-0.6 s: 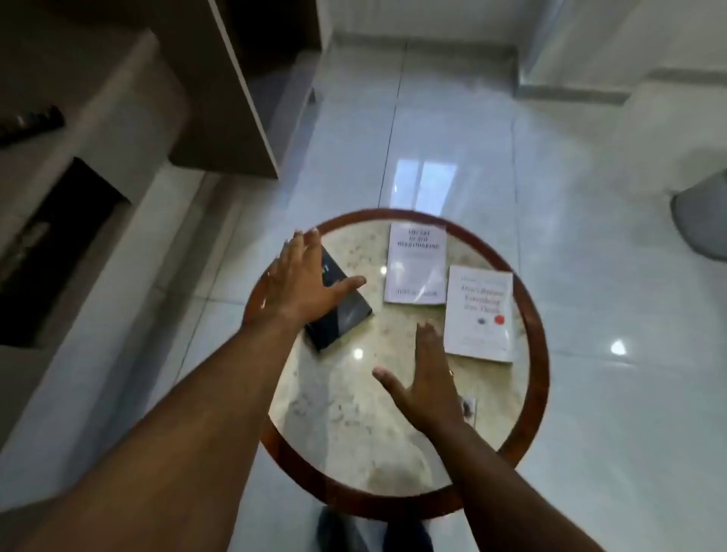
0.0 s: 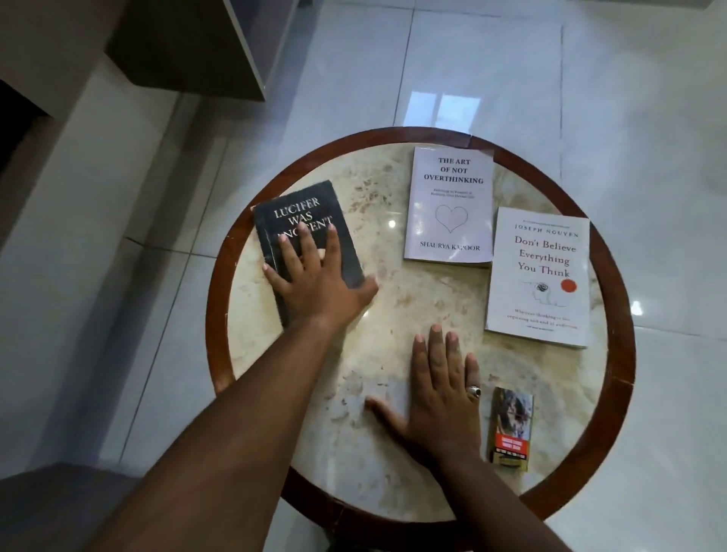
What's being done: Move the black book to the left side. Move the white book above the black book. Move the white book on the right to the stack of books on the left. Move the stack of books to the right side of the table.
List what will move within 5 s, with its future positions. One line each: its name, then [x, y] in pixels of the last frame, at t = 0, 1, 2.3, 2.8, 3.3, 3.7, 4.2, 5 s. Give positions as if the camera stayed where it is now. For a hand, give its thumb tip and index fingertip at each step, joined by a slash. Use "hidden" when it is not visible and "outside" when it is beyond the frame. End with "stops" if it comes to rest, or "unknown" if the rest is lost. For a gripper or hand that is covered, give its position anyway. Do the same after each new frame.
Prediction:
black book, Lucifer Was Innocent: [309, 255] [300, 267] [300, 267] [300, 267] [300, 267] [300, 267] [303, 269] [308, 272]
white book, The Art of Not Overthinking: [450, 205] [434, 209] [292, 276] [312, 270] [312, 270] [312, 270] hidden hidden
white book, Don't Believe Everything You Think: [540, 275] [540, 275] [540, 275] [550, 279] [482, 231] [454, 230] [293, 265] [304, 276]
left hand: [375, 274]/[328, 223] [476, 251]/[416, 186] [371, 277]/[284, 237] [599, 322]/[565, 231] [533, 262]/[490, 179] [501, 254]/[451, 173] [342, 256]/[246, 210] [312, 261]/[290, 264]
right hand: [369, 397]/[421, 337] [387, 376]/[421, 347] [375, 395]/[423, 344] unknown

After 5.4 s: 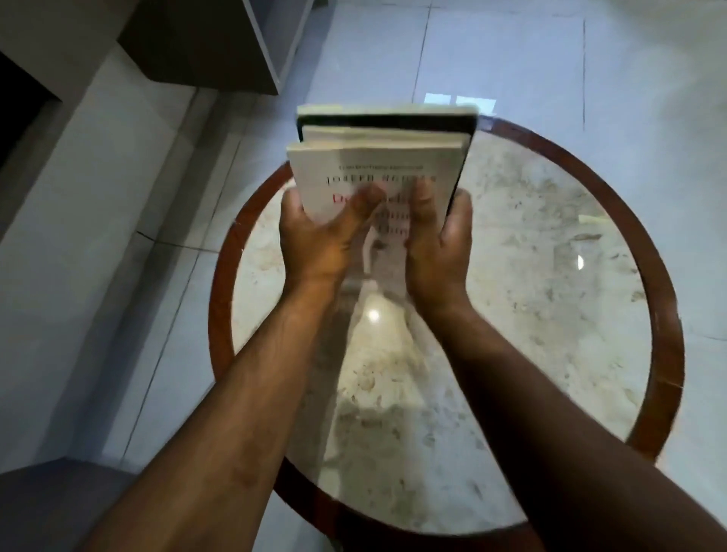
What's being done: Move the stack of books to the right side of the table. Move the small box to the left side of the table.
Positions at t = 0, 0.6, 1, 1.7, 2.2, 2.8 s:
black book, Lucifer Was Innocent: [384, 171] [450, 179] [559, 237] [561, 243] stops
white book, The Art of Not Overthinking: [384, 182] [459, 201] hidden hidden hidden hidden
white book, Don't Believe Everything You Think: [378, 205] [451, 221] [568, 247] stops
small box with red label: [542, 432] [542, 432] [542, 432] [542, 432] [464, 405] [297, 265]
left hand: [375, 178]/[325, 170] [424, 173]/[405, 184] [535, 213]/[519, 225] [603, 348]/[508, 279] [483, 455]/[462, 357] [309, 301]/[291, 227]
right hand: [416, 170]/[424, 182] [511, 184]/[489, 206] [625, 204]/[602, 222] [690, 291]/[659, 322] [519, 427]/[539, 384] [434, 394]/[475, 341]

